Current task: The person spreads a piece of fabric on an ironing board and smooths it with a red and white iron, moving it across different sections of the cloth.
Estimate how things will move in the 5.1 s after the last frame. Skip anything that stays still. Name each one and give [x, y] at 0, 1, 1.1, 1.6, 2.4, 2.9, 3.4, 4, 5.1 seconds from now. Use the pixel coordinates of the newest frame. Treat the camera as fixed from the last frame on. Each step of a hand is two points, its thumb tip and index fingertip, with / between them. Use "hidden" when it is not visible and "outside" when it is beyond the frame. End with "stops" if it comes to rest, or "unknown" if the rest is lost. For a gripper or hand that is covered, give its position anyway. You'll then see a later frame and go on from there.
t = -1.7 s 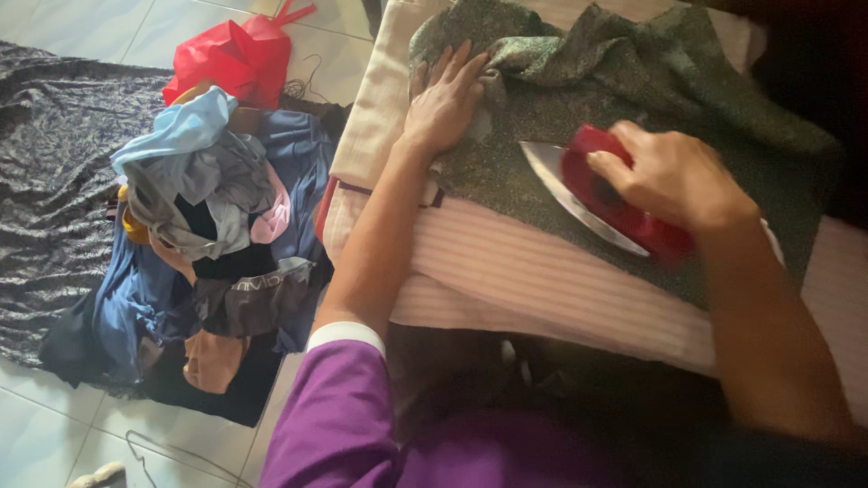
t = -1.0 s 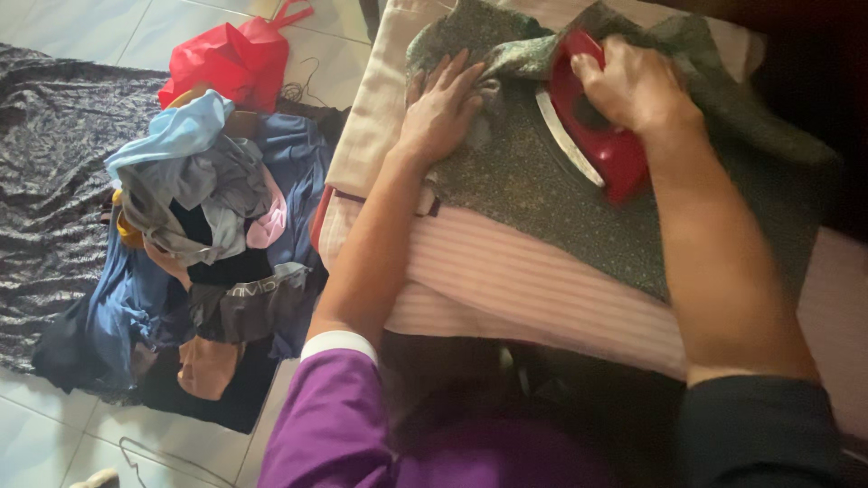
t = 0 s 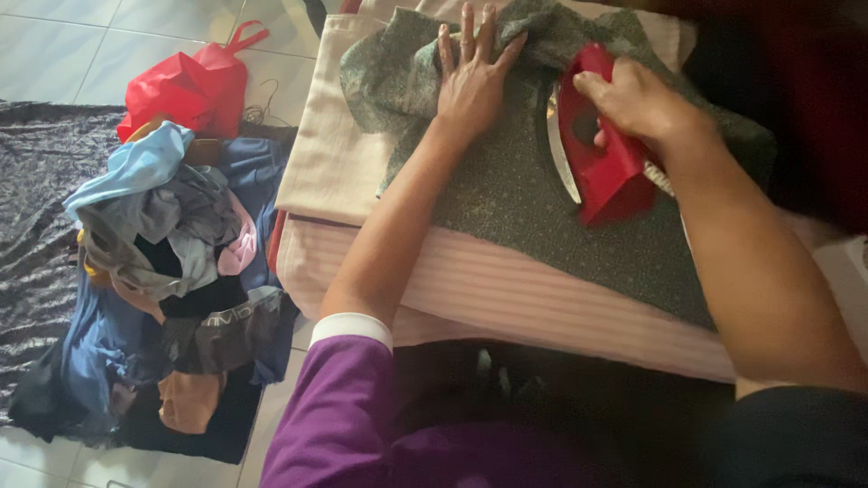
red and white iron: [601, 142] [596, 152] [614, 182] [644, 194] [700, 238] [702, 176] [744, 266] [758, 224] [745, 228]
green patterned fabric: [542, 156] [539, 154] [538, 148] [549, 160] [555, 151] [553, 137] [570, 128] stops
left hand: [493, 79]/[522, 36] [505, 53]/[506, 29] [512, 65]/[515, 40] [564, 68]/[570, 56] [609, 97]/[603, 103] [624, 101]/[659, 80] [651, 134]/[665, 126] [654, 143]/[700, 118] [654, 129]/[700, 99]
right hand: [579, 84]/[608, 90] [579, 95]/[594, 99] [601, 125]/[614, 133] [634, 134]/[648, 139] [702, 180]/[718, 195] [710, 109]/[717, 122] [763, 205]/[769, 211] [790, 155]/[799, 169] [776, 159]/[790, 170]

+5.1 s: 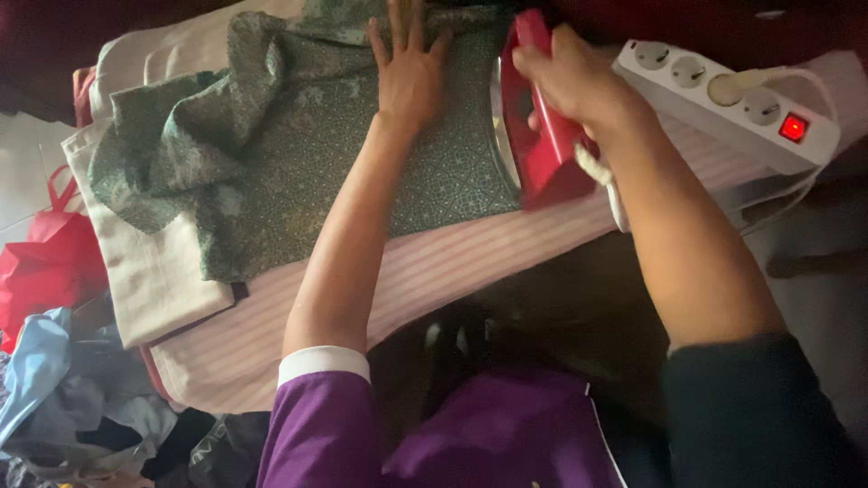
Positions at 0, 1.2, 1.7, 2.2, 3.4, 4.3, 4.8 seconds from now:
red and white iron: [538, 119] [531, 171] [503, 107] [502, 167] [497, 174] [437, 192] [340, 222]
left hand: [433, 73]/[448, 27] [426, 61]/[448, 24] [402, 48]/[405, 16] [393, 66]/[392, 34] [299, 169]/[297, 139] [261, 236]/[261, 212] [215, 252]/[222, 233]
right hand: [516, 54]/[539, 52] [510, 116]/[526, 113] [471, 34]/[493, 39] [473, 113]/[494, 111] [463, 176]/[477, 144] [403, 200]/[421, 169] [304, 237]/[320, 198]

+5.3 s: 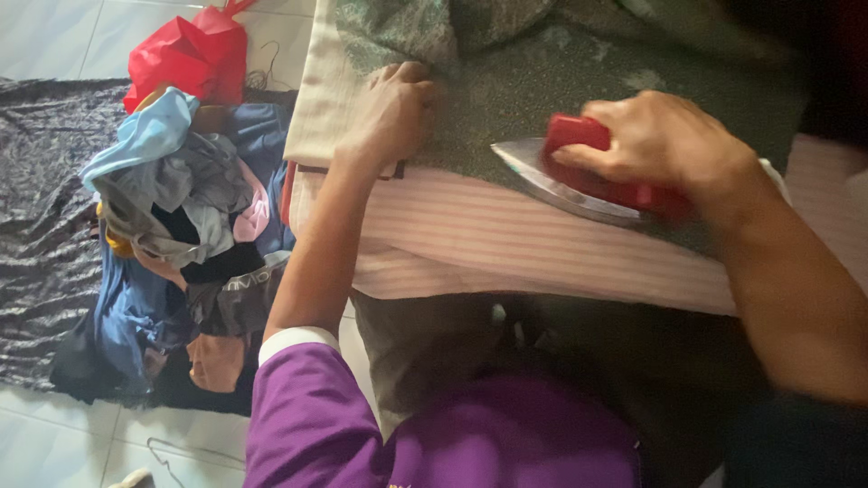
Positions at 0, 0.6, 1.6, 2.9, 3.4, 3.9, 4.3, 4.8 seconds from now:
red and white iron: [591, 174] [540, 101] [545, 79] [564, 122] [530, 114] [539, 141] [526, 143] [534, 148]
green patterned fabric: [570, 84] [582, 103] [573, 92] [568, 67] [559, 69] [559, 62] [554, 69] [542, 70]
left hand: [427, 111]/[442, 89] [417, 52]/[431, 3] [430, 49]/outside [446, 68]/[445, 18] [416, 74]/[408, 44] [416, 66]/[413, 41] [411, 94]/[409, 64] [409, 89]/[407, 64]
right hand: [559, 162]/[584, 143] [501, 61]/[537, 53] [508, 21]/[552, 18] [530, 80]/[567, 82] [490, 72]/[534, 67] [499, 111]/[537, 110] [493, 102]/[533, 100] [497, 124]/[534, 118]

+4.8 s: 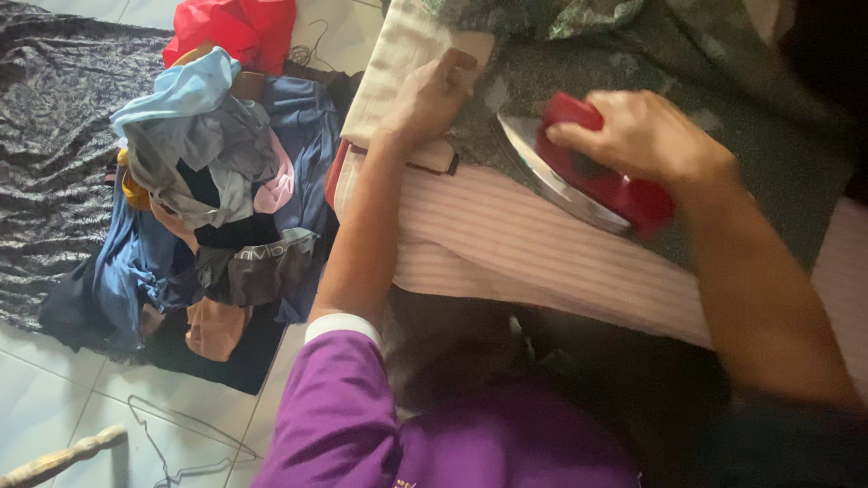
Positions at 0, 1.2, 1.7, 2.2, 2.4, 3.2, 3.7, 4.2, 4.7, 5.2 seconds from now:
red and white iron: [586, 165] [621, 192] [575, 154] [606, 176] [581, 134] [618, 180] [665, 164] [689, 160] [714, 192] [745, 158]
green patterned fabric: [631, 88] [633, 102] [626, 91] [630, 108] stops
left hand: [465, 86]/[468, 60] [469, 95]/[471, 60] [466, 86]/[470, 62] [476, 119]/[478, 93] [472, 124]/[479, 108] [509, 169]/[505, 139] [506, 164]/[501, 141] [584, 222]/[592, 178] [599, 239]/[612, 195] [630, 250]/[640, 211]
right hand: [555, 135]/[590, 136] [597, 162]/[629, 161] [547, 119]/[583, 115] [597, 127]/[618, 110] [569, 79]/[597, 62] [618, 137]/[626, 105] [670, 117]/[684, 92] [698, 112]/[706, 99] [724, 145]/[729, 126] [763, 100]/[773, 92]

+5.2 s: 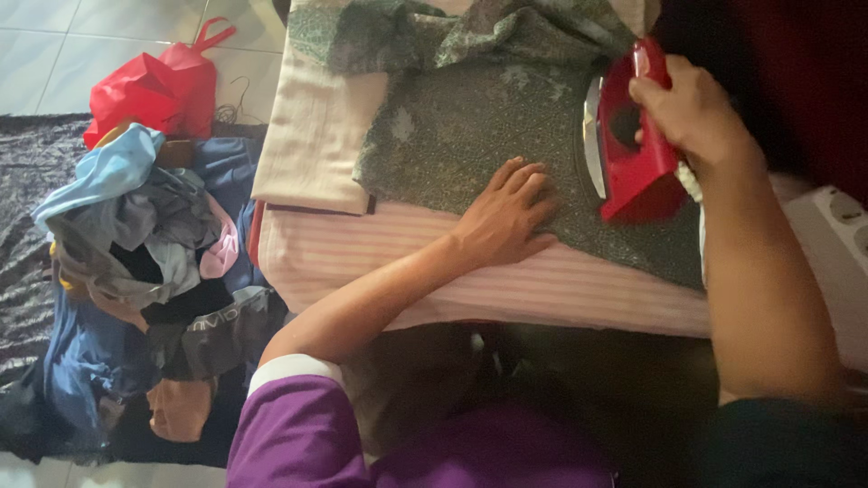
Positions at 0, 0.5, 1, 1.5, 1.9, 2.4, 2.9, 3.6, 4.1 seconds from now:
red and white iron: [635, 138] [661, 186] [687, 152] [719, 218] [722, 186] [702, 209] [684, 167] [638, 175] [618, 160]
left hand: [555, 241]/[557, 202] [569, 236]/[571, 198] [595, 248]/[603, 208] [597, 248]/[607, 213] [603, 239]/[608, 225] [581, 211]/[591, 196] [565, 200]/[582, 190] [538, 195]/[548, 173] [511, 184]/[522, 164]
right hand: [634, 86]/[644, 77] [670, 140]/[679, 126] [703, 91]/[711, 91] [743, 169]/[750, 164] [753, 129]/[762, 130] [729, 156]/[740, 156] [718, 102]/[731, 94] [654, 116]/[665, 111] [633, 101]/[642, 101]

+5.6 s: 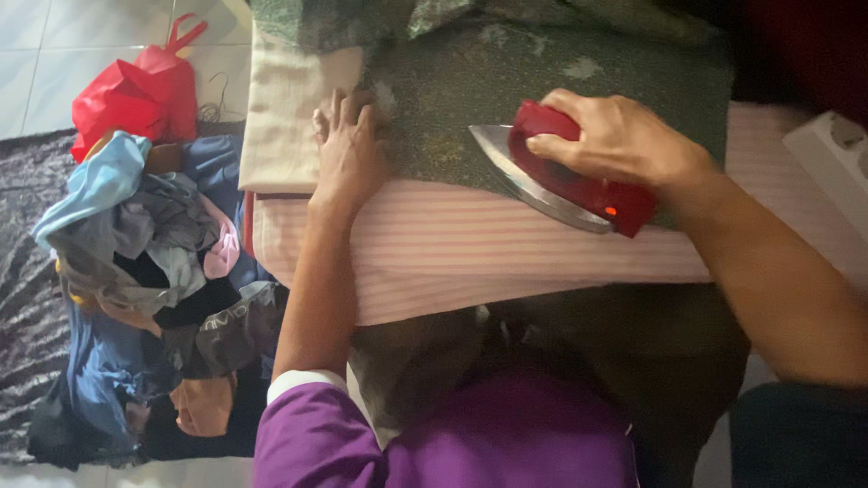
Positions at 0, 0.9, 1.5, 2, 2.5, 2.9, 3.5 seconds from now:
red and white iron: [567, 171] [564, 181] [454, 161] [498, 143] [471, 116] [509, 99] [518, 75]
left hand: [382, 147]/[378, 115] [359, 127]/[329, 98] [335, 127]/[329, 119] [356, 132]/[332, 120] [354, 135]/[329, 122] [392, 139]/[370, 118] [391, 146]/[373, 125]
right hand: [536, 148]/[543, 117] [534, 169]/[543, 139] [431, 158]/[428, 128] [469, 130]/[471, 95] [433, 92]/[445, 60] [475, 59]/[489, 32] [485, 25]/[510, 10]

